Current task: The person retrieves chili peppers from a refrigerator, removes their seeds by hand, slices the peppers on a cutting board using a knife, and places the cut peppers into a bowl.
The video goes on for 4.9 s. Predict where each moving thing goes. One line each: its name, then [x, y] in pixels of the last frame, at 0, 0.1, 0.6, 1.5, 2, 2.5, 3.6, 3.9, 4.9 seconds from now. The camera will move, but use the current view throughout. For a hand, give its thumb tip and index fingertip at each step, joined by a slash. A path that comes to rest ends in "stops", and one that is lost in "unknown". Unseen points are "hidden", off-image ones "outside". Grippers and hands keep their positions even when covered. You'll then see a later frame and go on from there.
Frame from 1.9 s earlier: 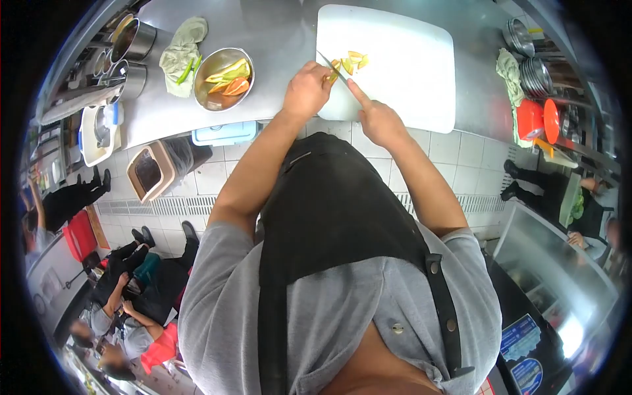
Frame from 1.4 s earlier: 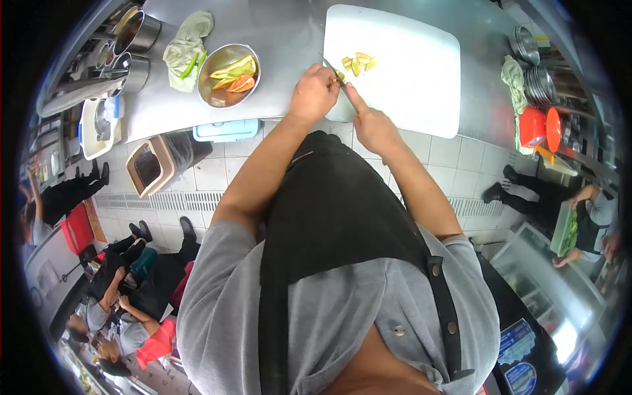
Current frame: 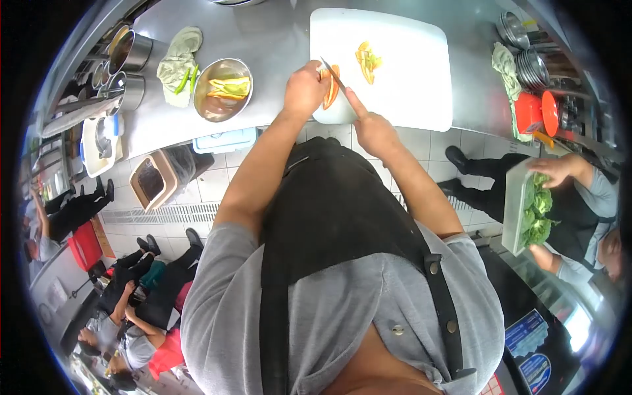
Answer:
yellow-handled kitchen knife: [349, 97] [353, 103] [354, 95] [346, 101] [334, 110] [312, 108] [358, 94] [356, 100] [344, 107]
orange-red pepper strips: [331, 87] [329, 80] [333, 83] [327, 88] [322, 92] [365, 71] stops
pale green pepper strips: [232, 85] [232, 85] [232, 85] [232, 85] [232, 85] [231, 86] [331, 80] [329, 88] [324, 93]
left hand: [324, 79]/[317, 74] [322, 85]/[315, 80] [314, 84]/[318, 81] [314, 96]/[314, 91] [312, 95]/[309, 91] [222, 83]/[222, 71] [319, 77]/[314, 73] [318, 89]/[308, 89] [315, 98]/[308, 97]
right hand: [356, 124]/[348, 90] [356, 120]/[352, 87] [369, 119]/[350, 91] [354, 124]/[343, 90] [340, 129]/[332, 94] [326, 127]/[314, 95] [368, 116]/[355, 85] [357, 120]/[357, 85] [346, 125]/[345, 91]

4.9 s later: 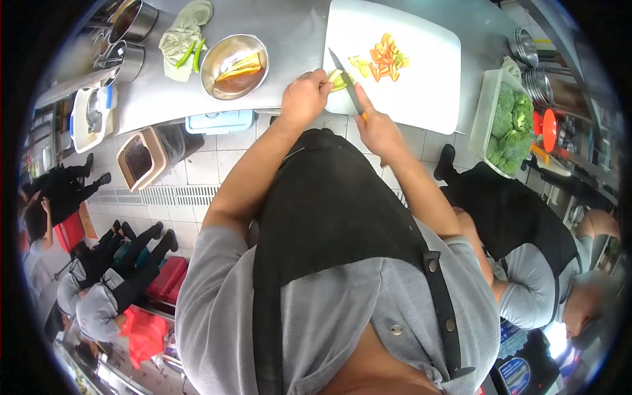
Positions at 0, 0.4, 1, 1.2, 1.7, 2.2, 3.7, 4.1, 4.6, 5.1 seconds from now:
yellow-handled kitchen knife: [355, 98] [355, 91] [351, 100] [361, 92] [348, 104] [327, 101] [359, 90] [361, 89] [351, 92] [348, 84]
pale green pepper strips: [338, 81] [335, 82] [334, 84] [334, 85] [332, 86] [354, 69] hidden hidden hidden hidden
yellow-orange pepper strips: [240, 68] [240, 68] [240, 68] [240, 68] [240, 68] [243, 65] [341, 77] [338, 76] stops
left hand: [327, 85]/[319, 84] [321, 77]/[318, 74] [325, 86]/[319, 84] [323, 81]/[318, 79] [324, 86]/[317, 88] [243, 69]/[237, 57] [329, 90]/[327, 84] [322, 76]/[322, 74] [326, 91]/[322, 88] [321, 83]/[318, 74]
right hand: [355, 116]/[359, 82] [361, 115]/[354, 82] [349, 116]/[352, 83] [359, 112]/[360, 77] [345, 119]/[348, 84] [335, 119]/[332, 86] [360, 110]/[365, 77] [363, 107]/[359, 73] [351, 112]/[355, 79] [355, 109]/[349, 75]

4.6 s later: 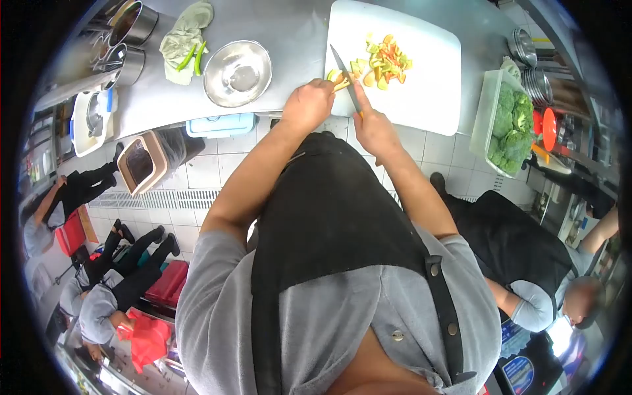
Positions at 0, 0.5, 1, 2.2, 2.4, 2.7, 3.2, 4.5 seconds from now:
yellow-handled kitchen knife: [354, 95] [351, 87] [353, 93] [433, 71] stops
pile of chopped pepper pieces: [386, 61] [386, 61] [386, 61] [386, 61] [386, 61] [385, 57] [401, 51] [237, 73]
left hand: [329, 94]/[325, 91] [324, 86]/[321, 77] [327, 86]/[325, 79] [343, 66]/[347, 53] [356, 81]/[345, 46] [376, 83]/[374, 31] [403, 56]/[401, 34] [242, 41]/[236, 26]
right hand: [354, 115]/[358, 81] [358, 112]/[351, 78] [357, 111]/[360, 77] [428, 85]/[433, 70] [427, 81]/[439, 66] [382, 52]/[394, 37] [409, 46]/[399, 40] [297, 49]/[304, 40]

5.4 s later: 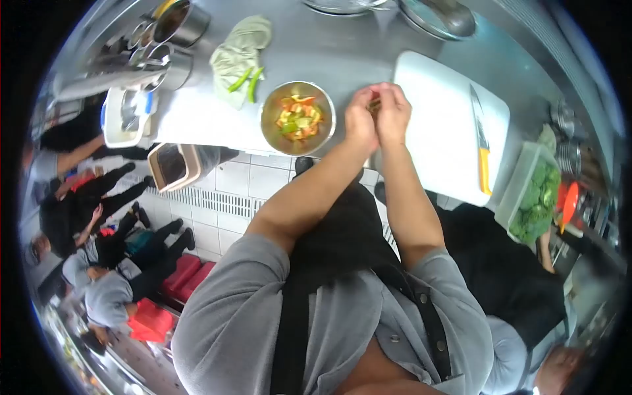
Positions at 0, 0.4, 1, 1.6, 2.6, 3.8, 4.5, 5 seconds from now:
yellow-handled kitchen knife: [483, 140] [483, 140] [482, 144] [412, 161] [407, 135] [419, 146] [462, 137] [472, 147]
slim green chili pepper: [254, 84] [254, 84] [307, 84] [415, 134] [429, 127] [429, 127] [429, 127] hidden
slim green chili pepper: [240, 80] [240, 80] [240, 80] [240, 80] [240, 80] [417, 122] [419, 116] hidden
handful of green chili slices: hidden hidden hidden hidden hidden hidden [427, 124] [416, 116]
left hand: [364, 91]/[372, 86] [259, 108]/[270, 93] [295, 92]/[298, 83] [398, 119]/[408, 121] [322, 68]/[328, 54] [400, 107]/[409, 111] [401, 111]/[406, 103] [268, 131]/[258, 138]
right hand: [376, 87]/[369, 89] [308, 85]/[302, 83] [463, 160]/[480, 150] [405, 194]/[417, 168] [394, 162]/[407, 131] [412, 180]/[420, 150] [444, 162]/[461, 140] [408, 111]/[421, 102]

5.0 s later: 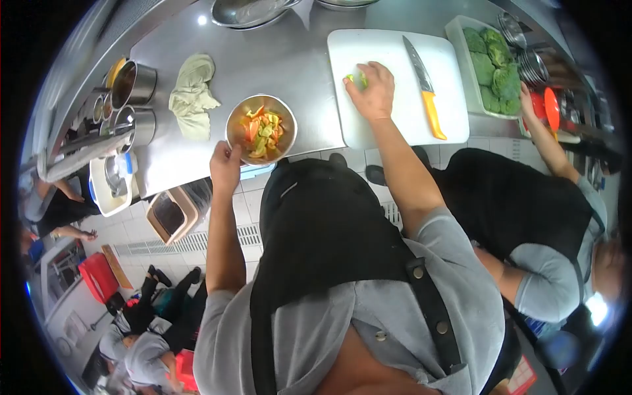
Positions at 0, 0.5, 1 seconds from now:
round steel bowl: [261, 129] [326, 188] [300, 192]
pile of chopped pepper pieces: [262, 132] [326, 191] [301, 194]
handful of green chili slices: [357, 80] [355, 125] [292, 202]
left hand: [235, 147]/[229, 156] [301, 194]/[297, 200] [270, 200]/[270, 202]
right hand: [351, 80]/[360, 67] [346, 125]/[347, 121] [401, 127]/[414, 112]

